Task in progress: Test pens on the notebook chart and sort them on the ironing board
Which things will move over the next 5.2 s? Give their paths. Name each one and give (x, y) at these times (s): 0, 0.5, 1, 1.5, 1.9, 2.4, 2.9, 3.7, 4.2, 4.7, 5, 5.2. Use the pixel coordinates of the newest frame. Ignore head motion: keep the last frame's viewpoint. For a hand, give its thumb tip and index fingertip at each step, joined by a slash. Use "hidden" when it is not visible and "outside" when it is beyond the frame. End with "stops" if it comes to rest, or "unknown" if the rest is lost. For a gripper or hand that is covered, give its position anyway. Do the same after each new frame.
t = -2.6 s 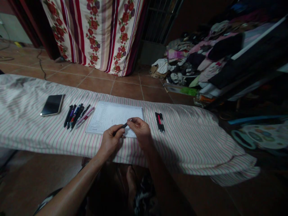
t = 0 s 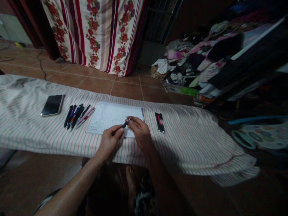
black retractable pen: (122, 127) (121, 127) (122, 127) (121, 127) (121, 127) (118, 126) (110, 126) (128, 124) (166, 121) (156, 120) (156, 119) (156, 115)
left hand: (125, 129)/(125, 126) (124, 130)/(125, 127) (125, 130)/(126, 127) (125, 130)/(126, 126) (125, 129)/(126, 127) (122, 125)/(124, 126) (110, 121)/(113, 120) (124, 123)/(126, 123) (132, 137)/(136, 132) (134, 140)/(137, 133) stops
right hand: (129, 120)/(128, 118) (129, 121)/(128, 119) (130, 121)/(127, 118) (129, 121)/(128, 120) (129, 122)/(127, 119) (130, 120)/(130, 115) (122, 133)/(122, 129) (125, 122)/(124, 120) (155, 115)/(159, 118) (147, 114)/(147, 115) (147, 114)/(146, 115) (147, 111)/(146, 113)

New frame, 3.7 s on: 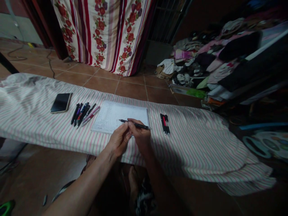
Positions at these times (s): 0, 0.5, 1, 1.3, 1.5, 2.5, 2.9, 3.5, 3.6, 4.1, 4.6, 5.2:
black retractable pen: (134, 124) (172, 123) (161, 122) (161, 120) (161, 117) (158, 111) (158, 111) (172, 109) (172, 112) (175, 123) (170, 124) (168, 124)
left hand: (129, 123)/(131, 123) (137, 137)/(141, 133) (138, 140)/(142, 134) (138, 141)/(142, 134) (137, 140)/(141, 133) (135, 140)/(141, 134) (135, 140)/(141, 134) (137, 140)/(141, 134) (137, 140)/(142, 134) (137, 140)/(141, 134) (137, 141)/(141, 135) (130, 136)/(133, 133)
right hand: (130, 122)/(129, 120) (161, 116)/(164, 120) (152, 115)/(152, 115) (152, 115)/(151, 116) (153, 112)/(151, 114) (149, 110)/(148, 111) (150, 110)/(148, 111) (162, 111)/(159, 117) (163, 114)/(163, 120) (169, 130)/(172, 130) (169, 130)/(170, 129) (152, 123)/(152, 121)

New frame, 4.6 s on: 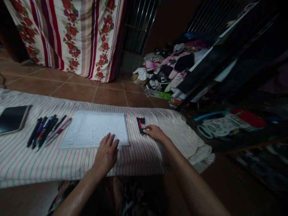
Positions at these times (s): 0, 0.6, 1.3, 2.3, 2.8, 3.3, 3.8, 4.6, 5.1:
blue and red patterned pen: (44, 130) (44, 130) (44, 130) (42, 128) (50, 122) (97, 121) (95, 126) (100, 134) (101, 135)
left hand: (115, 148)/(119, 141) (107, 146)/(110, 141) (54, 134)/(57, 132) (36, 139)/(39, 138) (35, 130)/(40, 130) (88, 131)/(88, 131) (99, 134)/(99, 131) (98, 140)/(102, 133) (102, 137)/(103, 135)
right hand: (144, 131)/(145, 130) (127, 127)/(128, 125) (87, 145)/(87, 145) (88, 145)/(87, 145) (87, 143)/(87, 143) (90, 131)/(91, 130) (105, 129)/(103, 126) (109, 128)/(110, 130) (110, 128)/(109, 128)

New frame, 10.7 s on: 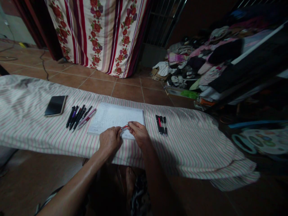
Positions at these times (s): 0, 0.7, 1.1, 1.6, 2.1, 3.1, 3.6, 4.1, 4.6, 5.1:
clear pen tip section: hidden (130, 124) (130, 123) (132, 123) (135, 125) (137, 127) (137, 127) hidden hidden hidden
right hand: (129, 122)/(129, 123) (131, 122)/(130, 121) (132, 122)/(131, 121) (133, 121)/(133, 120) (135, 123)/(133, 122) (137, 128)/(136, 125) (135, 127)/(135, 123) (131, 127)/(127, 125) (132, 124)/(131, 121) (128, 122)/(128, 125)

